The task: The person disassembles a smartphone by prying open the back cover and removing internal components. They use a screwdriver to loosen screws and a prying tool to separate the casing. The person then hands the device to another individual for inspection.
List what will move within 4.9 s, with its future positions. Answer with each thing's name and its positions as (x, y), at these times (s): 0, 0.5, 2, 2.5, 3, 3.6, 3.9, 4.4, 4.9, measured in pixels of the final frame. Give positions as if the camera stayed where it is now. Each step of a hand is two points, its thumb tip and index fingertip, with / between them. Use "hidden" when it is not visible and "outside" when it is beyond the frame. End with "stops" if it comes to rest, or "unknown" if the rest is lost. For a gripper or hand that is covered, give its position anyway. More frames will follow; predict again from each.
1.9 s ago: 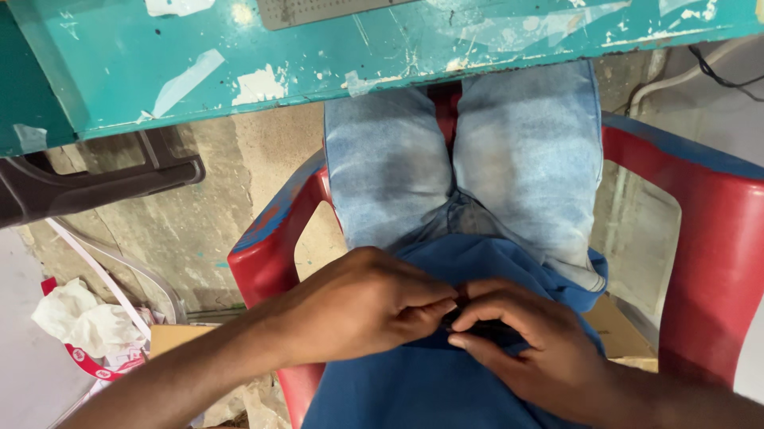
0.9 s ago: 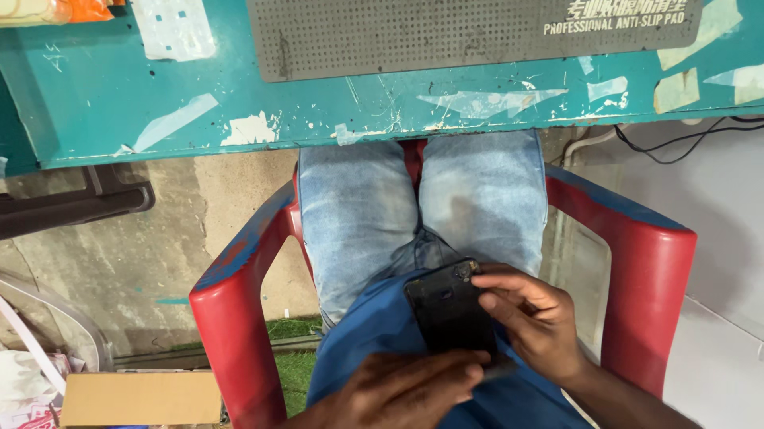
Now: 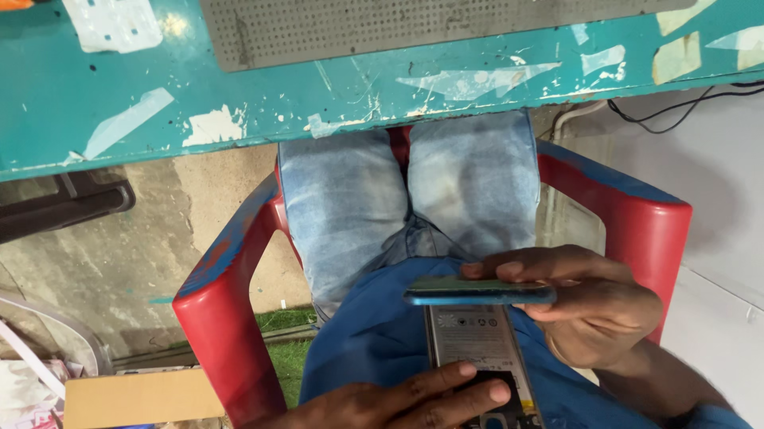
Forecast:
black phone back cover: (480, 292) (476, 220) outside stops
smartphone body with exposed battery: (480, 369) (472, 349) (328, 404) (350, 380) (414, 246) outside outside outside outside
SIM tray with red and white card: hidden hidden outside outside outside outside outside outside (154, 27)
left hand: (449, 397)/(483, 370) (411, 404)/(445, 386) (287, 408)/(302, 381) (297, 380)/(304, 348) (289, 242)/(276, 148) outside outside outside outside/(91, 8)
right hand: (539, 316)/(531, 300) (534, 240)/(556, 228) outside (594, 217)/(632, 86) (471, 333)/(552, 75) (521, 90)/outside (533, 46)/outside (538, 37)/outside (532, 46)/outside

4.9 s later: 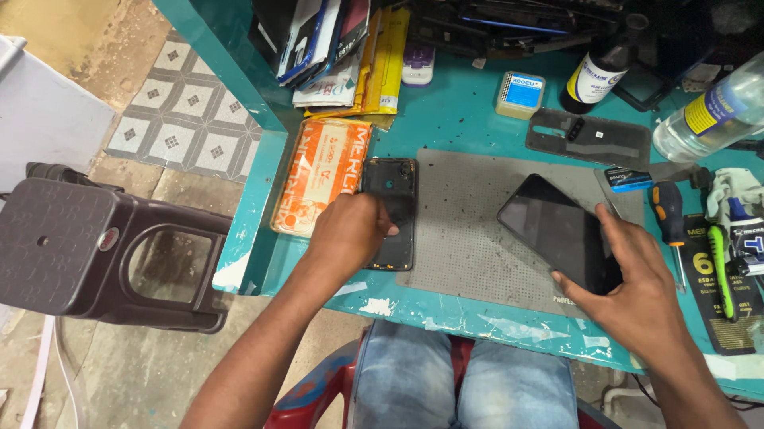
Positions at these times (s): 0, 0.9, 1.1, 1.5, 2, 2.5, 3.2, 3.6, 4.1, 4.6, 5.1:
smartphone body with exposed battery: (561, 235) (552, 255) (530, 258) (539, 240) (547, 243) (536, 239) (533, 229) (529, 224) stops
left hand: (392, 223)/(382, 223) (423, 257)/(415, 236) (480, 285)/(475, 204) (495, 281)/(498, 188) (495, 278)/(494, 189) (498, 269)/(490, 193) (497, 250)/(485, 208) (488, 241)/(481, 212) (490, 244)/(480, 210) stops
right hand: (557, 280)/(599, 205) (562, 294)/(559, 251) (579, 268)/(546, 258) (588, 235)/(557, 234) (567, 284)/(592, 213) (559, 282)/(589, 218) (514, 204)/(502, 202) (513, 212)/(503, 213) (517, 213)/(506, 216) (502, 208)/(497, 210) (504, 206)/(498, 207)

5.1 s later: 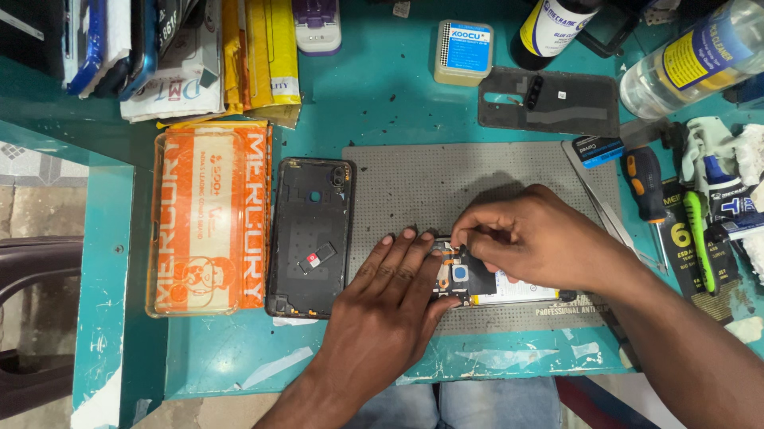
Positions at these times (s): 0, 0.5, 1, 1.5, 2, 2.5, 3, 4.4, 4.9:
fingerprint sensor with orange flex cable: (452, 269) (452, 269) (452, 269) (452, 269) (452, 269) (450, 272) (450, 278) (452, 286) (451, 285)
left hand: (454, 304)/(432, 254) (456, 304)/(431, 253) (457, 304)/(431, 253) (456, 304)/(431, 252) (430, 292)/(435, 254) (409, 304)/(436, 255) (409, 296)/(432, 257) (440, 285)/(430, 273) (437, 285)/(429, 274)
right hand: (463, 242)/(455, 238) (462, 240)/(455, 241) (463, 240)/(456, 240) (475, 245)/(462, 250) (475, 245)/(462, 251) (455, 281)/(455, 248) (459, 274)/(446, 259) (463, 281)/(450, 261) (459, 274)/(457, 266)

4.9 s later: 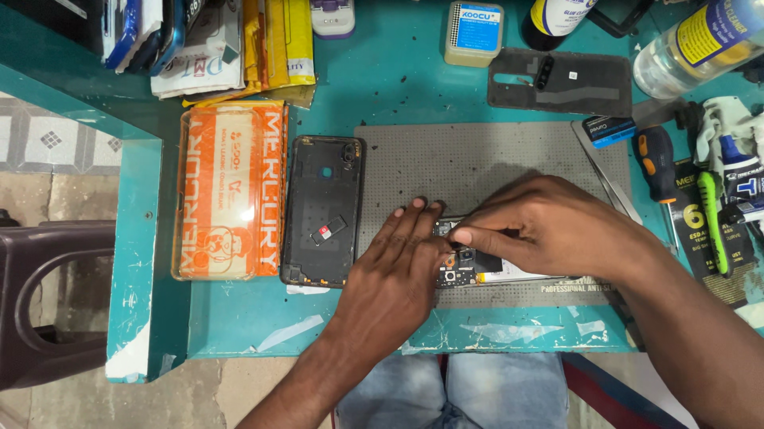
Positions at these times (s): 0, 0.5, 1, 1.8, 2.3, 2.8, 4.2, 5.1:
smartphone body with exposed battery: (503, 253) (501, 254) (500, 253) (499, 253) (499, 254) (508, 257) (514, 266) (513, 274)
fingerprint sensor with orange flex cable: (456, 256) (455, 257) (454, 256) (453, 256) (453, 254) (419, 247) (328, 197) (325, 200)
left hand: (443, 256)/(435, 246) (444, 256)/(432, 247) (442, 255)/(431, 246) (441, 254)/(432, 246) (433, 254)/(425, 246) (389, 241)/(383, 227) (308, 201)/(287, 164) (312, 206)/(296, 199)
right hand: (463, 244)/(463, 239) (462, 244)/(470, 242) (462, 245)/(471, 240) (459, 243)/(462, 239) (461, 246)/(470, 241) (476, 238)/(472, 237) (465, 254)/(455, 239) (464, 260)/(450, 244)

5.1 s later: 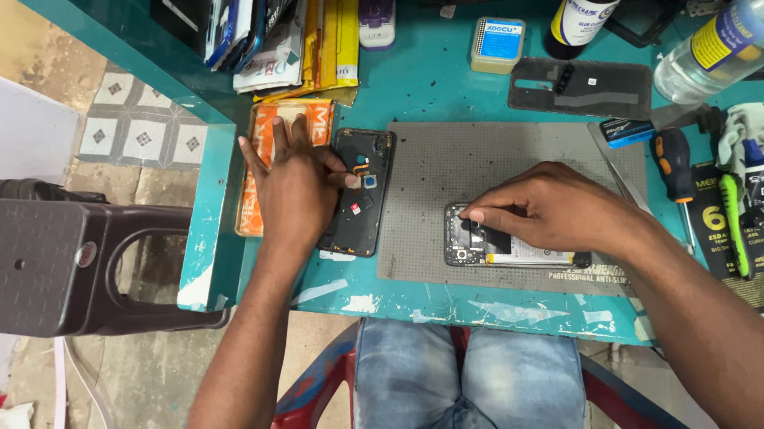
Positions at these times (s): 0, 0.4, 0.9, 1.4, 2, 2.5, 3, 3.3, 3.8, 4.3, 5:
smartphone body with exposed battery: (516, 237) (518, 235) (510, 237) (515, 231) (519, 229) (516, 225) (514, 223) stops
black and orange screwdriver: (676, 175) (676, 175) (676, 175) (676, 175) (669, 150) (647, 196) (565, 263) (567, 273) (538, 258) (526, 263) (523, 244)
left hand: (351, 181)/(339, 174) (353, 175)/(342, 166) (461, 269)/(434, 205) (451, 263)/(432, 202) (460, 262)/(449, 204) (461, 260)/(470, 219) (462, 257)/(459, 206) stops
right hand: (472, 221)/(463, 213) (500, 209)/(487, 193) (515, 220)/(505, 176) (522, 274)/(533, 182) (657, 152)/(688, 147) (620, 206)/(679, 151) (532, 270)/(594, 234) (602, 259)/(537, 253) (519, 263)/(543, 226) (517, 255)/(514, 242) (517, 253)/(517, 218)

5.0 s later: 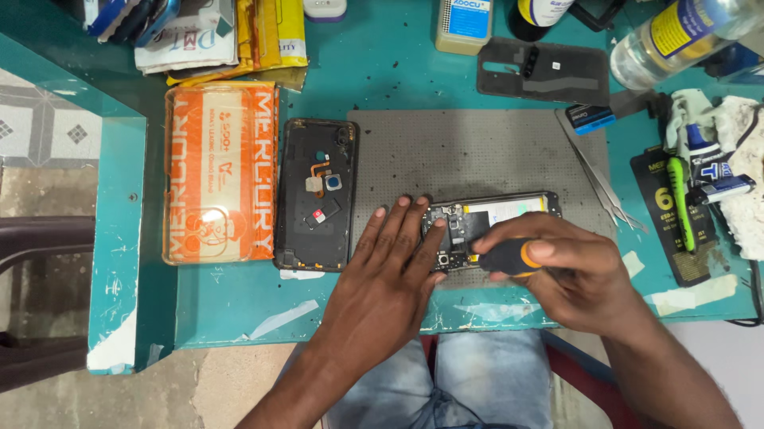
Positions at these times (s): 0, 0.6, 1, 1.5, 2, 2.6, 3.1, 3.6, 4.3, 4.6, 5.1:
smartphone body with exposed battery: (491, 231) (500, 237) (499, 239) (497, 239) (502, 244) (509, 260) (494, 257) (494, 255) (503, 265) (503, 275) (522, 280)
black and orange screwdriver: (505, 257) (519, 267) (519, 261) (515, 257) (531, 283) (526, 330) (526, 340) (494, 305) (499, 321) (496, 324) (561, 340)
left hand: (441, 276)/(435, 221) (444, 282)/(441, 225) (443, 282)/(441, 227) (443, 282)/(441, 226) (445, 286)/(443, 230) (442, 302)/(438, 243) (425, 261)/(431, 244) (427, 264)/(431, 245) (427, 277)/(433, 253) (428, 285)/(436, 257) (442, 329)/(447, 275)
right hand: (509, 275)/(524, 249) (504, 300)/(536, 265) (494, 288)/(532, 246) (506, 281)/(527, 234) (500, 313)/(533, 280) (512, 331)/(513, 303) (531, 335)/(506, 301) (498, 301)/(491, 268) (491, 316)/(490, 287) (508, 323)/(490, 297) (514, 349)/(562, 322)

